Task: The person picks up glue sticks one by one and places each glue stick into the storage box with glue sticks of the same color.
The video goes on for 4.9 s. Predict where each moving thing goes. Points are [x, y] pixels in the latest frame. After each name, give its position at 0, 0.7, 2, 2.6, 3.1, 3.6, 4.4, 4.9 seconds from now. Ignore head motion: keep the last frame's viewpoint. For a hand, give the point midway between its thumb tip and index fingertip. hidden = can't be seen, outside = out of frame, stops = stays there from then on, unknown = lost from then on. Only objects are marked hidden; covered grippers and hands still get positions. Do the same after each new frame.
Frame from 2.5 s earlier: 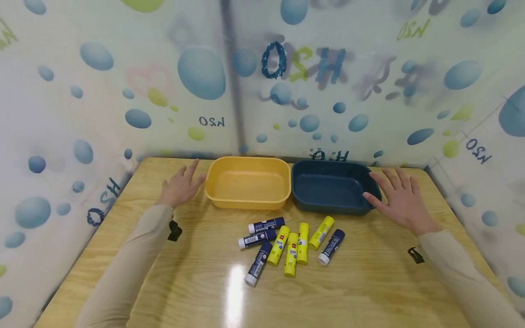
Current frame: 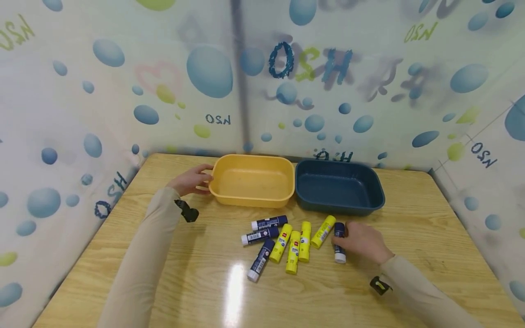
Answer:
navy glue stick with white base: [340, 242] [344, 242] [329, 230] [312, 217] [304, 204] [299, 193] [280, 173] [271, 172]
right hand: [336, 243] [338, 240] [322, 225] [304, 215] [297, 202] [293, 190] [273, 171] [266, 172]

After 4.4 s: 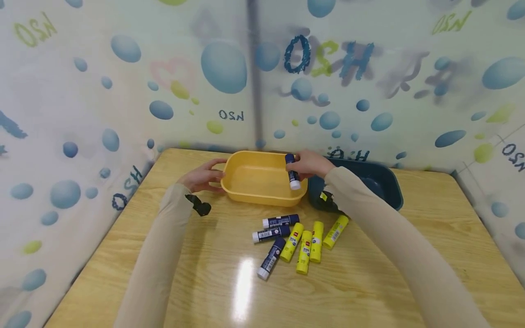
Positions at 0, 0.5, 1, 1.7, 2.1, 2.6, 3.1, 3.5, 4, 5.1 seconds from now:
navy glue stick with white base: [293, 171] [284, 170] [280, 171] [281, 181] stops
right hand: [285, 169] [279, 169] [274, 168] [274, 176] [275, 176] [285, 177] [297, 193] [304, 205] [321, 225] [338, 234]

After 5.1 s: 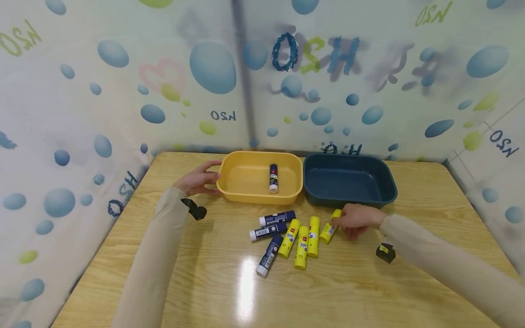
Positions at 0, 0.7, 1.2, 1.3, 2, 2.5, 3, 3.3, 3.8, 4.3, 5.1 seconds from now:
yellow glue stick: [331, 226] [331, 225] [331, 226] [332, 227] [334, 228] [335, 229] [333, 222] [332, 213] [328, 199] [331, 181] [317, 167]
right hand: [333, 229] [331, 226] [327, 227] [326, 227] [323, 228] [325, 228] [324, 223] [323, 213] [318, 199] [323, 183] [311, 165]

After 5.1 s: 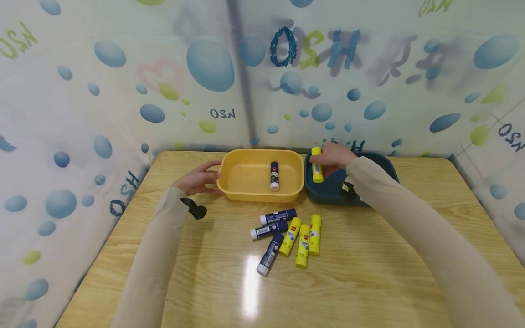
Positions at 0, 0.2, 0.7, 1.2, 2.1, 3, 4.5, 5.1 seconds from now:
yellow glue stick: [317, 165] [317, 164] [322, 166] [320, 171] [314, 176] stops
right hand: [312, 163] [312, 161] [318, 163] [315, 167] [309, 173] [310, 175] [313, 233] [313, 232]

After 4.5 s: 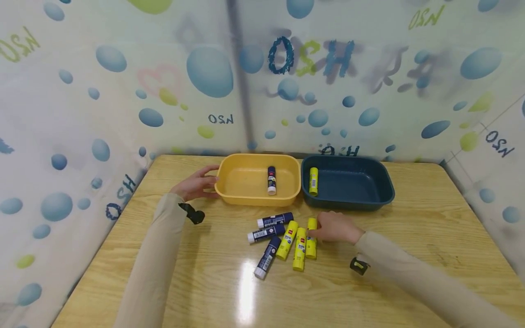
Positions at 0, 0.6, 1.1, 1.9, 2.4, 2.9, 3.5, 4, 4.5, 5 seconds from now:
yellow glue stick: [312, 238] [316, 238] [319, 235] [328, 218] [332, 207] [332, 198] [333, 188] [332, 177] [328, 172] [327, 176]
right hand: [310, 236] [310, 235] [314, 232] [323, 216] [328, 204] [328, 196] [327, 185] [325, 174] [322, 169] [320, 170]

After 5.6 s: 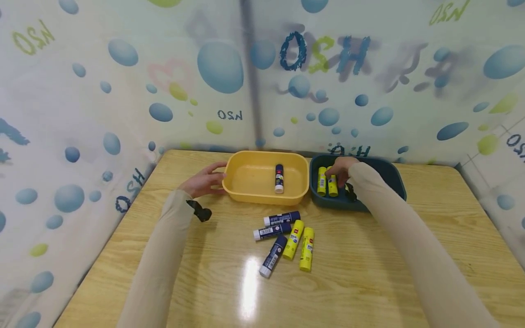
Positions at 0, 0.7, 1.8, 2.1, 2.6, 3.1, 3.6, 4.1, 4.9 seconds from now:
right hand: [326, 175] [326, 177] [332, 181] [334, 186] [336, 190] [332, 202] [328, 209] [323, 218] [308, 244]

